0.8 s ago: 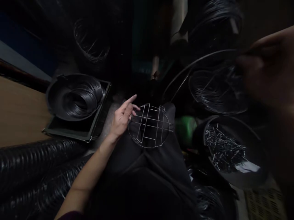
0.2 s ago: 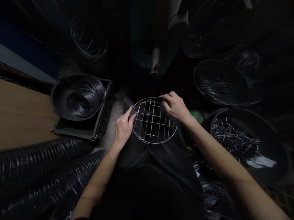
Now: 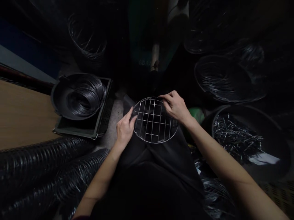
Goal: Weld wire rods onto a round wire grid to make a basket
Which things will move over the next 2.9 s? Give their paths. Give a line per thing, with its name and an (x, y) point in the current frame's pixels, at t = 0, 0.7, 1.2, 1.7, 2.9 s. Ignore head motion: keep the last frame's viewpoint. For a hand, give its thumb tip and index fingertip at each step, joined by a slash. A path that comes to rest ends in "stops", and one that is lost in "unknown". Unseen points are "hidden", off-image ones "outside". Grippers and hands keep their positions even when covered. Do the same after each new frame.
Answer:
right hand: (164, 100)/(158, 97) (168, 116)/(166, 105) (176, 119)/(177, 106) (178, 126)/(181, 116) (180, 121)/(178, 113)

